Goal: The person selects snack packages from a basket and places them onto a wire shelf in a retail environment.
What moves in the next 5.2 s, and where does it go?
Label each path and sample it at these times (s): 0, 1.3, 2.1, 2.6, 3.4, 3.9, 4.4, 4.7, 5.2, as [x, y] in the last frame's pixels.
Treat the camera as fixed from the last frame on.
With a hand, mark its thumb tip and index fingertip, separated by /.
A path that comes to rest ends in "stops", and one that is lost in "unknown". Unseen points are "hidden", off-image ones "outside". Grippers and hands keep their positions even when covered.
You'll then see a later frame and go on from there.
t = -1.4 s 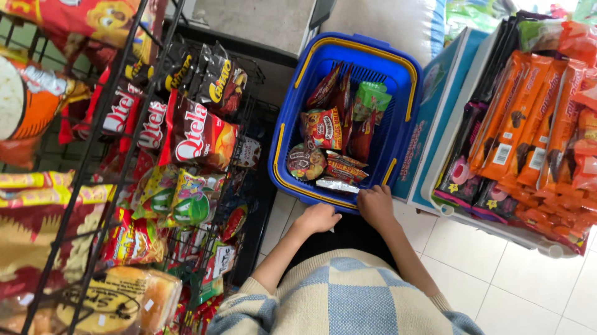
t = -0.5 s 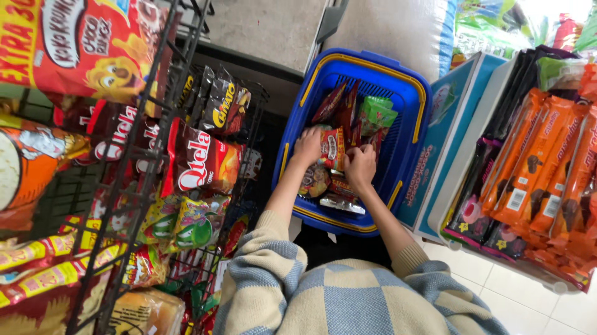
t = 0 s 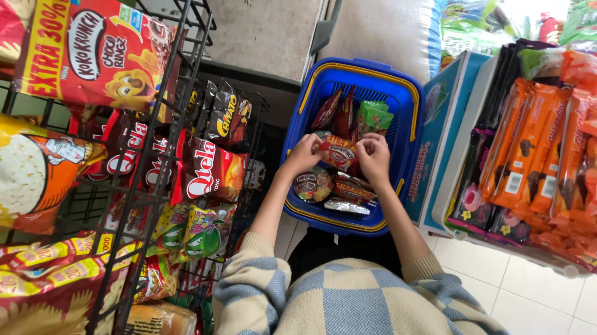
red Koko Krunch snack packet: [337, 153] [416, 194] [427, 200] [427, 219] [408, 205] [378, 208] [335, 255] [308, 262] outside
left hand: [327, 156]/[323, 145] [388, 195]/[367, 168] [420, 214]/[400, 188] [409, 239]/[405, 215] [390, 208]/[369, 180] [373, 216]/[363, 197] [331, 263]/[300, 241] [311, 280]/[295, 262] outside
right hand: [358, 145]/[359, 146] [437, 191]/[426, 193] [446, 224]/[452, 215] [470, 207]/[467, 199] [452, 230]/[451, 183] [423, 229]/[426, 199] [347, 269]/[344, 233] [323, 264]/[323, 250] [251, 325]/[242, 305]

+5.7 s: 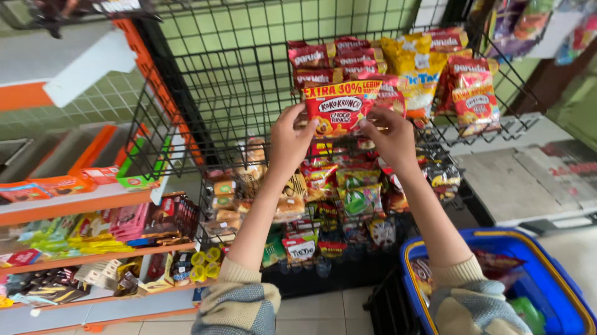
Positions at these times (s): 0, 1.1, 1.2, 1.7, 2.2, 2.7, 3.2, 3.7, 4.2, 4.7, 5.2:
red Koko Krunch snack packet: [340, 109] [316, 113] [316, 114] [320, 121] stops
red Koko Krunch snack packet: [443, 326] [443, 326] [443, 326] [443, 326] [443, 326] [443, 326] [437, 328] [459, 306] [480, 290] [488, 286] [487, 279]
left hand: [320, 121]/[311, 104] [299, 116]/[296, 109] [298, 116]/[296, 110] [323, 106]/[306, 95] [434, 244]/[440, 237] [434, 316]/[438, 314] [429, 308]/[430, 307] [459, 293]/[454, 288] [488, 279]/[468, 280] [493, 264]/[480, 279] [481, 252]/[478, 269]
right hand: [362, 124]/[369, 114] [332, 117]/[339, 116] [334, 118]/[341, 116] [350, 118]/[357, 115] [482, 264]/[484, 247] outside/[461, 330] outside [482, 321]/[480, 314] [512, 297]/[510, 292] [525, 288]/[499, 293] [491, 276]/[490, 282]

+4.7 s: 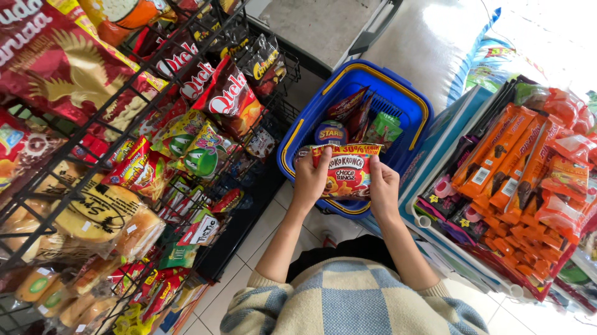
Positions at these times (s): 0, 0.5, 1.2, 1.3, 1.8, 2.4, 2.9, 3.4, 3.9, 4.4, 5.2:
red Koko Krunch snack packet: [345, 171] [340, 167] [335, 148] [333, 147] [338, 166] [334, 171] [310, 179] [295, 199] [286, 237] [269, 242] [42, 256]
left hand: [337, 148]/[337, 164] [323, 145]/[331, 157] [355, 168]/[338, 146] [353, 170]/[337, 148] [330, 171]/[328, 156] [321, 163]/[319, 168] [296, 171]/[297, 176] [285, 220]/[285, 207] [298, 254]/[279, 231] [259, 257]/[246, 240] [30, 324]/outside
right hand: [370, 151]/[355, 170] [342, 163]/[344, 167] [364, 162]/[345, 150] [350, 166]/[344, 152] [363, 163]/[362, 160] [364, 163]/[363, 168] [338, 182]/[337, 175] [320, 207]/[323, 193] [296, 262]/[290, 240] [293, 258]/[296, 233] [128, 236]/[125, 211]

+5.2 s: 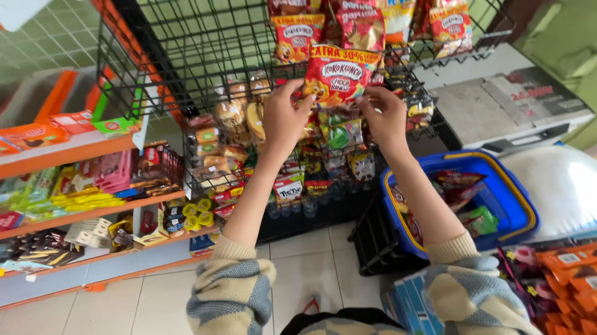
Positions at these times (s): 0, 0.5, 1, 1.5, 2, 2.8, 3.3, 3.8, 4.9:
red Koko Krunch snack packet: [340, 77] [316, 13] [307, 27] [300, 47] [301, 49] [316, 56] stops
red Koko Krunch snack packet: [427, 224] [427, 224] [427, 224] [427, 224] [427, 224] [427, 224] [427, 224] [433, 227] [450, 203]
left hand: [314, 97]/[305, 84] [294, 35]/[287, 23] [289, 43]/[284, 37] [279, 55]/[275, 49] [278, 58]/[275, 56] [361, 204]/[358, 204] [403, 233]/[421, 223] [417, 236]/[414, 230] [443, 202]/[439, 195]
right hand: [356, 101]/[365, 90] [342, 31]/[344, 21] [332, 37]/[330, 31] [322, 52]/[325, 48] [327, 48]/[333, 51] [395, 209]/[394, 209] [417, 251]/[426, 241] [433, 248]/[439, 243] [472, 207]/[472, 206]

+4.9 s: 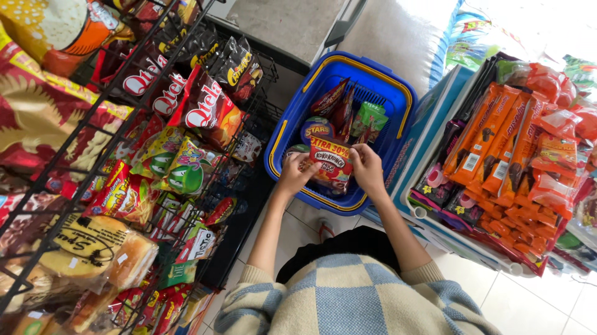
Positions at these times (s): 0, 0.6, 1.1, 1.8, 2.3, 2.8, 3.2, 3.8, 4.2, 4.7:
red Koko Krunch snack packet: [330, 164] [316, 187] [315, 234] [321, 245] [348, 221] [342, 212] [347, 219] [349, 221] [348, 226] [340, 222]
left hand: [324, 165]/[315, 154] [315, 193]/[310, 181] [309, 241]/[307, 229] [311, 259]/[288, 252] [359, 252]/[345, 231] [354, 235]/[324, 207] [342, 241]/[316, 203] [334, 250]/[326, 221] [334, 240]/[332, 219] [340, 245]/[317, 218]
right hand: [349, 150]/[349, 148] [325, 186]/[326, 183] [324, 230]/[324, 227] [351, 240]/[336, 232] [360, 241]/[358, 227] [366, 253]/[354, 242] [368, 242]/[365, 218] [382, 219]/[370, 217] [377, 223]/[370, 232] [374, 226]/[382, 206]

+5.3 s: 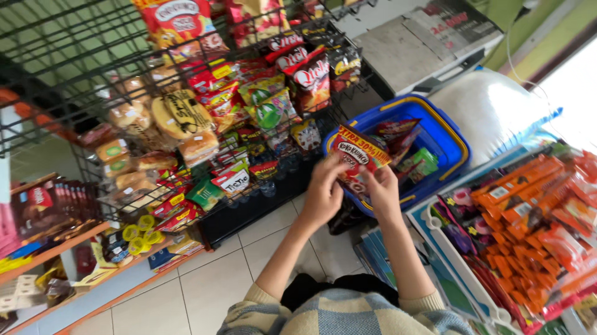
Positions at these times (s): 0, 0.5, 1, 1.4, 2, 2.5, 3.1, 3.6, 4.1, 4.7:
red Koko Krunch snack packet: [357, 160] [269, 55] outside [180, 26] [191, 33] [189, 34] [193, 45] stops
red Koko Krunch snack packet: hidden hidden hidden hidden hidden hidden [380, 179] [380, 179] [382, 176] [377, 167]
left hand: [338, 184]/[354, 165] [239, 90]/[215, 59] [165, 20]/[145, 3] [176, 49]/[165, 53] [178, 59]/[162, 42] [174, 58]/[161, 51] [296, 159]/[304, 154] [358, 198]/[359, 187] [363, 203]/[356, 191] [363, 192]/[362, 186]
right hand: [352, 168]/[359, 158] [289, 58]/[292, 50] outside [213, 32]/[220, 21] [216, 40]/[223, 24] [218, 29]/[224, 17] [341, 172]/[342, 169] [361, 218]/[370, 203] [389, 192]/[392, 185] [386, 179]/[389, 179]

